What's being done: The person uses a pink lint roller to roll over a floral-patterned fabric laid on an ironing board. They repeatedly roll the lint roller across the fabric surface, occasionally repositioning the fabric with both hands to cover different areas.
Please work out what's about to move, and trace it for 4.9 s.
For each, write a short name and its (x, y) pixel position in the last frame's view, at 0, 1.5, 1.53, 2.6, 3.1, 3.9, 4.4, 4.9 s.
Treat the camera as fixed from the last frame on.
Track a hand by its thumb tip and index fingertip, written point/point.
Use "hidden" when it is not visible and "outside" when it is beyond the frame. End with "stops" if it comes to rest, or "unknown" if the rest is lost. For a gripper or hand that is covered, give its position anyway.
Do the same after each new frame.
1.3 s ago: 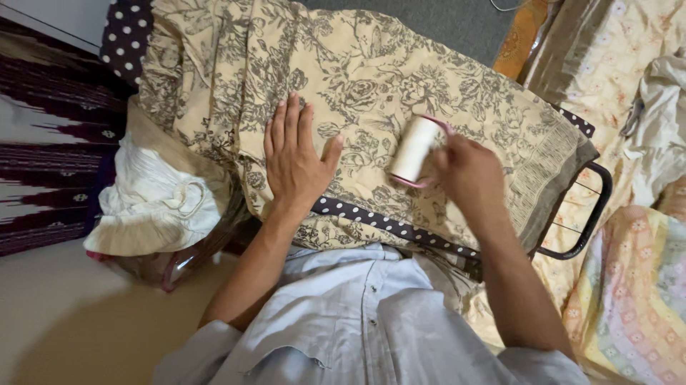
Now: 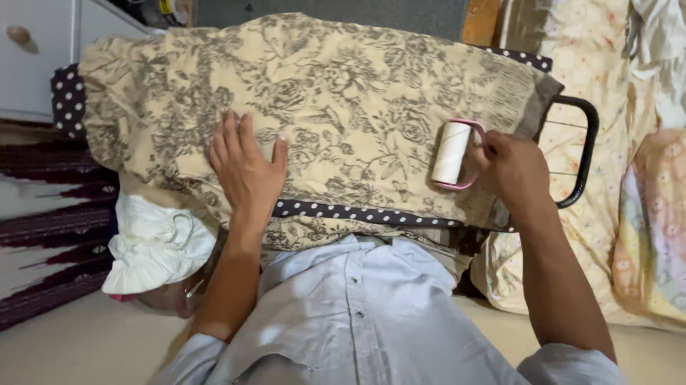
pink lint roller: (459, 155) (460, 166) (465, 166) (613, 127) (503, 118) (499, 119) (473, 109) (420, 89)
left hand: (280, 141)/(246, 113) (426, 163)/(427, 129) (429, 165)/(427, 129) (489, 148)/(486, 113) (475, 118)/(469, 86) (445, 115)/(432, 76) (387, 108)/(365, 67) (341, 93)/(316, 54)
right hand: (475, 149)/(484, 149) (476, 158)/(483, 155) (483, 160)/(489, 157) (650, 121)/(652, 129) (522, 108)/(527, 106) (520, 105)/(524, 104) (492, 93)/(494, 92) (436, 72)/(441, 71)

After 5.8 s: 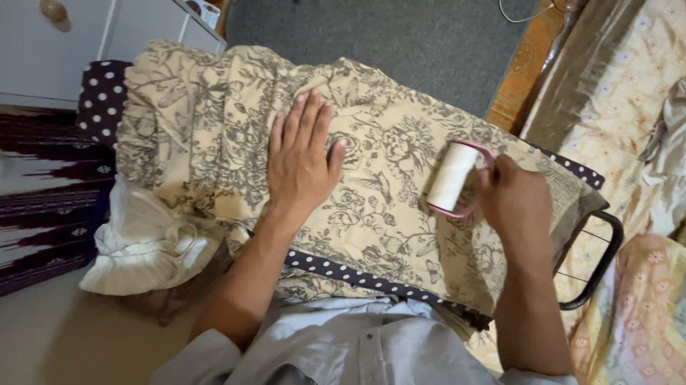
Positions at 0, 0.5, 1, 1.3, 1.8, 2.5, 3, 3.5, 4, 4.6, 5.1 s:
pink lint roller: (459, 180) (375, 150) (437, 173) (355, 144) (434, 172) (377, 158) (520, 237) (510, 234) (622, 278) (587, 209) (624, 232)
left hand: (342, 141)/(326, 103) (322, 141)/(322, 104) (319, 141)/(319, 110) (310, 134)/(316, 117) (329, 137)/(323, 123) (336, 143)/(324, 122) (370, 174)/(361, 155) (478, 226)/(496, 205) (543, 258)/(552, 226) (543, 219)/(545, 181) (535, 201)/(534, 162)
right hand: (480, 167)/(491, 169) (397, 134)/(404, 142) (457, 158)/(470, 159) (377, 125)/(382, 136) (459, 158)/(460, 158) (404, 142)/(405, 146) (546, 228)/(549, 226) (539, 224)/(534, 223) (656, 272)/(656, 280) (623, 200)/(616, 203) (659, 221)/(655, 228)

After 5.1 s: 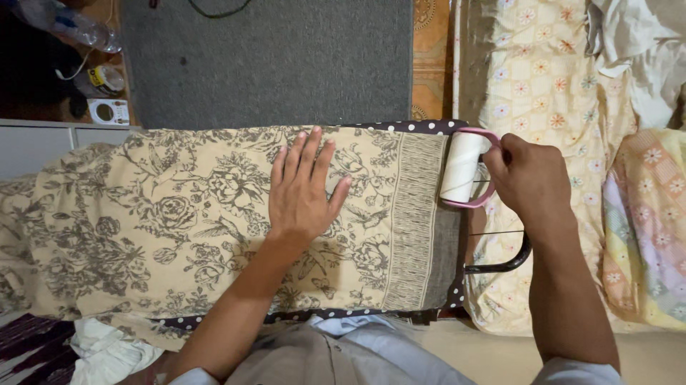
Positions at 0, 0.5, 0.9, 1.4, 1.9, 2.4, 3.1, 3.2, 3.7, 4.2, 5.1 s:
pink lint roller: (469, 169) (361, 154) (395, 155) (251, 146) (295, 142) (174, 144) (202, 140) (170, 142) (234, 138) (145, 146) (241, 151)
left hand: (347, 179)/(330, 141) (328, 175)/(317, 144) (258, 186)/(229, 149) (188, 171)/(156, 141) (146, 177)/(108, 149) (125, 177)/(99, 150) (125, 182)/(92, 154) (121, 181)/(92, 154) (108, 178)/(81, 154) (109, 176)/(85, 152) (205, 174)/(197, 143)
right hand: (492, 146)/(499, 153) (380, 130)/(392, 134) (405, 133)/(419, 131) (261, 122)/(273, 120) (299, 115)/(316, 117) (178, 119)/(201, 122) (204, 116)/(223, 121) (170, 116)/(195, 124) (234, 114)/(251, 113) (141, 121)/(165, 122) (248, 127)/(261, 127)

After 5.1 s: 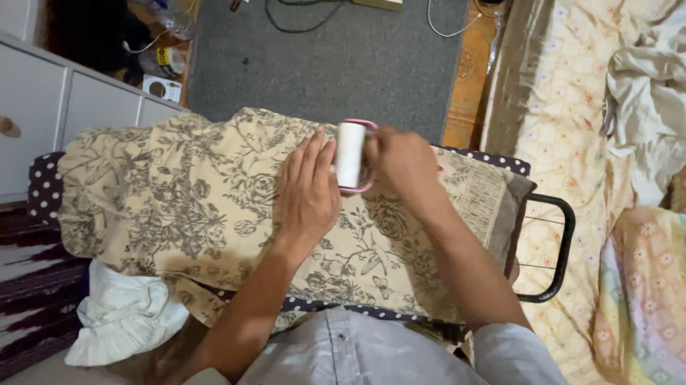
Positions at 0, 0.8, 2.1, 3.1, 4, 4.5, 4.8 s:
pink lint roller: (356, 156) (486, 199) (497, 208) (501, 256) (423, 247) (418, 239) (321, 221)
left hand: (330, 170)/(327, 140) (420, 199)/(421, 169) (452, 236)/(439, 193) (438, 281)/(423, 232) (328, 253)/(304, 213) (263, 223)/(231, 189) (251, 221)/(220, 189)
right hand: (374, 135)/(377, 138) (509, 183)/(511, 183) (519, 197)/(520, 192) (523, 247)/(528, 244) (448, 240)/(446, 234) (438, 230)/(441, 225) (340, 206)/(351, 205)

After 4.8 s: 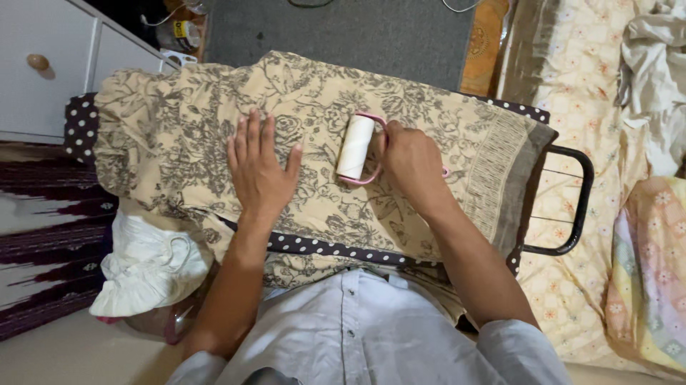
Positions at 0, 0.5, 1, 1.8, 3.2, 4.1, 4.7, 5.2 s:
pink lint roller: (362, 149) (423, 161) (291, 125) (379, 152) (460, 187) (536, 208) (540, 254) (524, 256)
left hand: (297, 146)/(268, 114) (271, 139)/(238, 110) (240, 144)/(232, 118) (272, 145)/(255, 119) (406, 188)/(403, 157) (477, 198)/(476, 164) (469, 230)/(472, 196) (452, 240)/(452, 203)
right hand: (383, 130)/(391, 134) (441, 141)/(449, 148) (306, 105)/(320, 114) (399, 130)/(406, 139) (484, 169)/(483, 178) (562, 191)/(558, 204) (562, 237)/(563, 242) (546, 243)/(545, 244)

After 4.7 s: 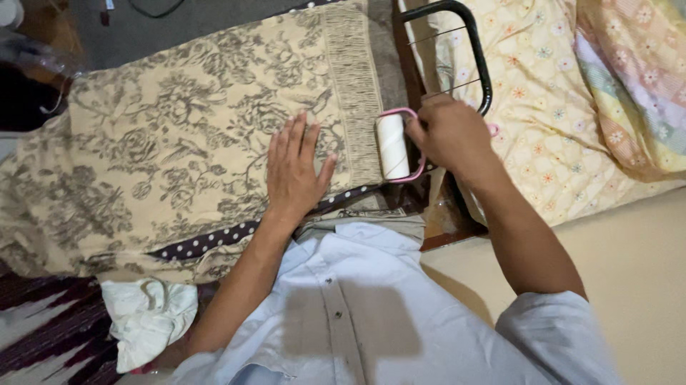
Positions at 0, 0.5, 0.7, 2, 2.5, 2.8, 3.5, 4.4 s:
pink lint roller: (401, 145) (401, 154) (423, 150) (271, 190) (251, 192) (185, 212) (155, 218) (144, 217)
left hand: (333, 157)/(314, 124) (319, 175)/(295, 142) (317, 176)/(293, 141) (187, 208)/(149, 191) (133, 225)/(91, 213) (124, 227)/(92, 216) (72, 261)/(61, 231) (42, 299)/(43, 242)
right hand: (408, 117)/(418, 121) (409, 130)/(417, 131) (430, 127)/(443, 131) (270, 171)/(295, 176) (252, 187)/(270, 178) (180, 193)/(208, 193) (155, 205)/(164, 190) (136, 196)/(147, 175)

